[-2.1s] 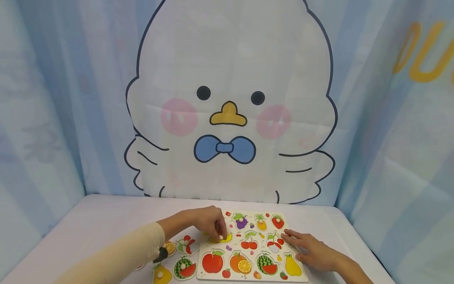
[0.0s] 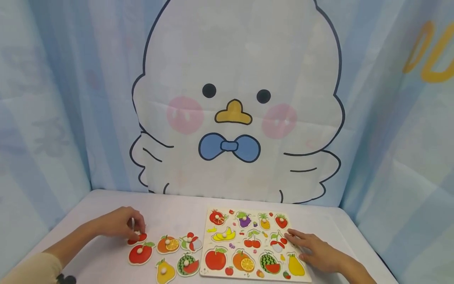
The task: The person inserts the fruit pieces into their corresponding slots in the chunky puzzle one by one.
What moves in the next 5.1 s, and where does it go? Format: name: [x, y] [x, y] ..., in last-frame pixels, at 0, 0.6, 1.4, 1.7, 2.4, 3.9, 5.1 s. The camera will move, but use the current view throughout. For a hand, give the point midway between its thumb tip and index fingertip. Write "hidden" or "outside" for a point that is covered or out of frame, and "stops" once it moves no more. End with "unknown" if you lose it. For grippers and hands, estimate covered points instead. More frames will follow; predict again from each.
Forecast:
cherry puzzle piece: [138, 236] [136, 237] [159, 230] [172, 229] [217, 235] [252, 240] [252, 240]
left hand: [145, 234] [140, 234] [164, 226] [177, 225] [220, 231] [253, 236] [240, 230]

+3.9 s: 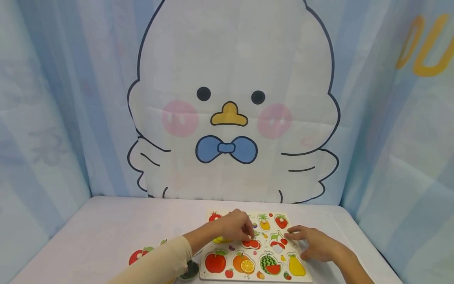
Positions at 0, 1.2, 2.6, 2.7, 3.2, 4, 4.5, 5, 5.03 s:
red and white lychee puzzle piece: [190, 245] [190, 245] [192, 246] [192, 246] [192, 245] [203, 237] [230, 238] [257, 243] [259, 243]
left hand: [253, 237] [239, 231] [195, 242] [195, 243] [193, 242] [205, 232] [233, 232] [260, 238] [261, 238]

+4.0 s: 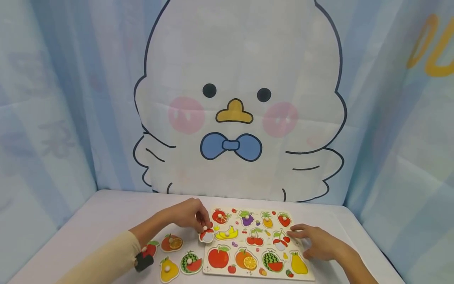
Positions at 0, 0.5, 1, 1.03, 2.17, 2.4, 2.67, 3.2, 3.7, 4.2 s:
red and white lychee puzzle piece: [206, 233] [233, 235] [260, 240] [262, 241] [281, 239] stops
left hand: [209, 229] [237, 229] [263, 235] [264, 235] [284, 236] [285, 237] [284, 237] [276, 238] [262, 242] [234, 239]

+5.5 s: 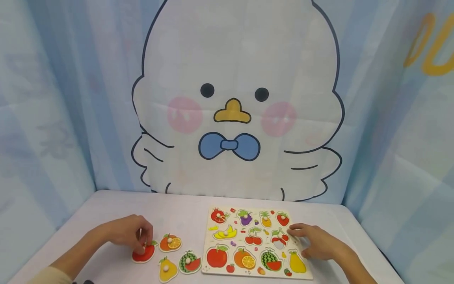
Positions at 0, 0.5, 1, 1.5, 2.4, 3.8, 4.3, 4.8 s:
red apple puzzle piece: [143, 252] [144, 252] [146, 248] [162, 243] [197, 250] [217, 257] stops
left hand: [151, 246] [147, 248] [149, 243] [165, 239] [201, 246] [221, 254] [221, 255] [204, 245]

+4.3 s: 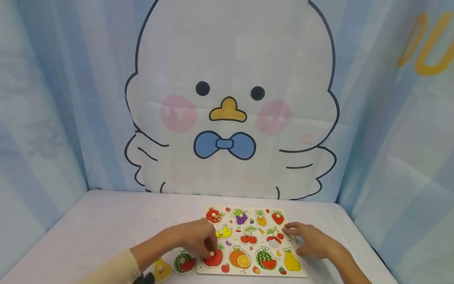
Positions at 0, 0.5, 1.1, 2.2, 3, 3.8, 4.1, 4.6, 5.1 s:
orange fruit puzzle piece: [165, 245] [165, 245] [165, 245] [164, 244] [180, 240] [213, 243] [224, 249] [237, 257] [240, 259]
left hand: [216, 254] [199, 245] [175, 242] [169, 240] [185, 237] [217, 238] [227, 243] [240, 252] [243, 255]

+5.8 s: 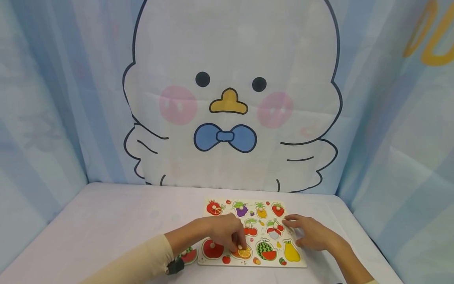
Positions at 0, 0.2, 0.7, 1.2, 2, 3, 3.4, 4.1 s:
watermelon puzzle piece: [188, 256] [188, 256] [188, 256] [188, 256] [186, 255] [186, 255] [186, 252] [200, 247]
left hand: [242, 249] [242, 250] [237, 248] [218, 246] [188, 251] [187, 250] [188, 247] [202, 242]

